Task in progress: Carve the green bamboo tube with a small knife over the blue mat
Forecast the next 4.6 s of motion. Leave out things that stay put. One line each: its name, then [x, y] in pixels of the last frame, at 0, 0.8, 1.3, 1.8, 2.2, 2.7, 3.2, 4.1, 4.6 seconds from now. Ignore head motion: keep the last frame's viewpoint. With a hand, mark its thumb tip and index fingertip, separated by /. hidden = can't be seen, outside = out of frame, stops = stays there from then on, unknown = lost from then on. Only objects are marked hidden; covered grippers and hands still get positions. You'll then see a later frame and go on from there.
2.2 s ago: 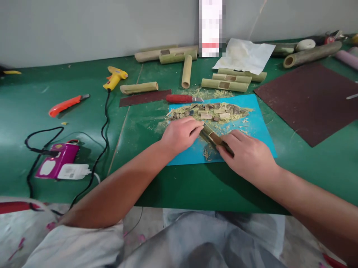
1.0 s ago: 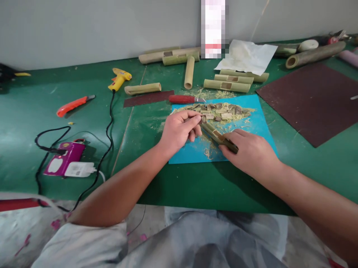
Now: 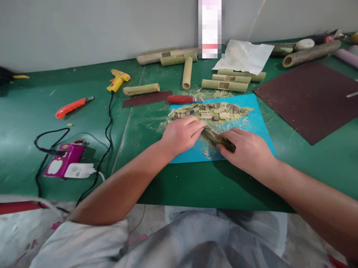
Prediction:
small folded piece of dark sandpaper: [205, 127] [209, 129] [205, 126] [202, 123] [200, 121] [204, 125] [203, 123] [202, 121] [208, 129]
left hand: [202, 128]/[205, 126] [205, 130]/[208, 126] [204, 131]/[208, 125] [200, 126]/[203, 120] [197, 123]/[201, 118] [200, 126]/[203, 121] stops

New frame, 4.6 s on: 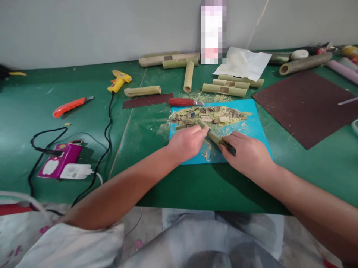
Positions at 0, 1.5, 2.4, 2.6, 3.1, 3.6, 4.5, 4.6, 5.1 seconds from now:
small folded piece of dark sandpaper: [208, 131] [201, 123] [208, 132] [207, 131] [198, 123] [208, 132] [204, 130] [203, 128] [198, 124]

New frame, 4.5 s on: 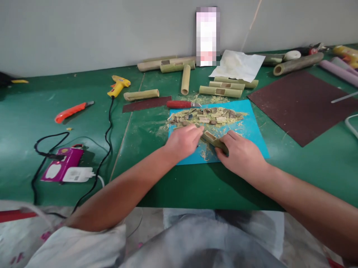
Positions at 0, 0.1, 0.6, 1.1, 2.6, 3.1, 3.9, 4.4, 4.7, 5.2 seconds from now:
small folded piece of dark sandpaper: [202, 131] [201, 128] [196, 125] [197, 124] [199, 126] [196, 123] [206, 133] [204, 131] [209, 136] [203, 131]

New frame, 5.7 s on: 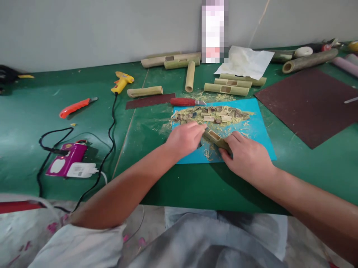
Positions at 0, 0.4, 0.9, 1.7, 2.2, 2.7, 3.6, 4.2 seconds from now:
small folded piece of dark sandpaper: [205, 129] [210, 132] [207, 131] [208, 132] [207, 130] [189, 120] [207, 128] [220, 136]
left hand: [204, 131]/[206, 126] [204, 130]/[207, 127] [203, 130]/[206, 126] [203, 130]/[206, 127] [204, 131]/[208, 127] [194, 119]/[198, 123] [209, 128]/[208, 130] [217, 139]/[219, 139]
right hand: [224, 147]/[227, 148] [224, 148]/[227, 148] [223, 148]/[226, 148] [223, 148]/[227, 148] [223, 148]/[227, 148] [224, 147]/[228, 148] [222, 141]/[221, 131] [225, 139]/[221, 137]

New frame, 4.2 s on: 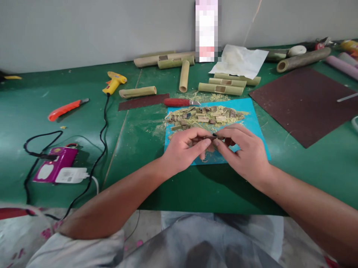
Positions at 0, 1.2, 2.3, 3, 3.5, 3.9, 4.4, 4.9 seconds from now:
small folded piece of dark sandpaper: [213, 138] [212, 139] [193, 127] [198, 124] [197, 123] [197, 123] [203, 131] [204, 132]
left hand: [211, 141]/[213, 141] [209, 142]/[210, 139] [198, 125]/[200, 126] [202, 128]/[204, 128] stops
right hand: [218, 141]/[214, 138] [216, 142]/[215, 144] [217, 145]/[221, 144] [214, 145]/[217, 147] stops

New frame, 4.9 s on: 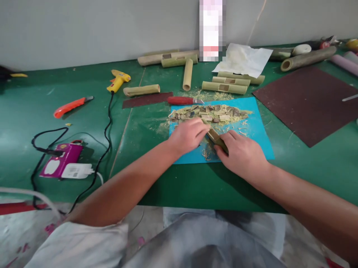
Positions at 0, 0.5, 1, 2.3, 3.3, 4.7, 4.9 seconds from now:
small folded piece of dark sandpaper: [208, 130] [209, 130] [200, 120] [207, 126] [217, 135] stops
left hand: [206, 125]/[206, 126] [208, 129]/[209, 128] [202, 121]/[205, 122] [210, 131]/[204, 128] [216, 138]/[219, 135] [221, 138]/[216, 137] [217, 138]/[215, 134]
right hand: [218, 145]/[222, 145] [218, 145]/[222, 145] [218, 145]/[223, 145] [221, 138]/[219, 130] [225, 140]/[219, 141] [226, 137]/[223, 138] [224, 136]/[219, 134]

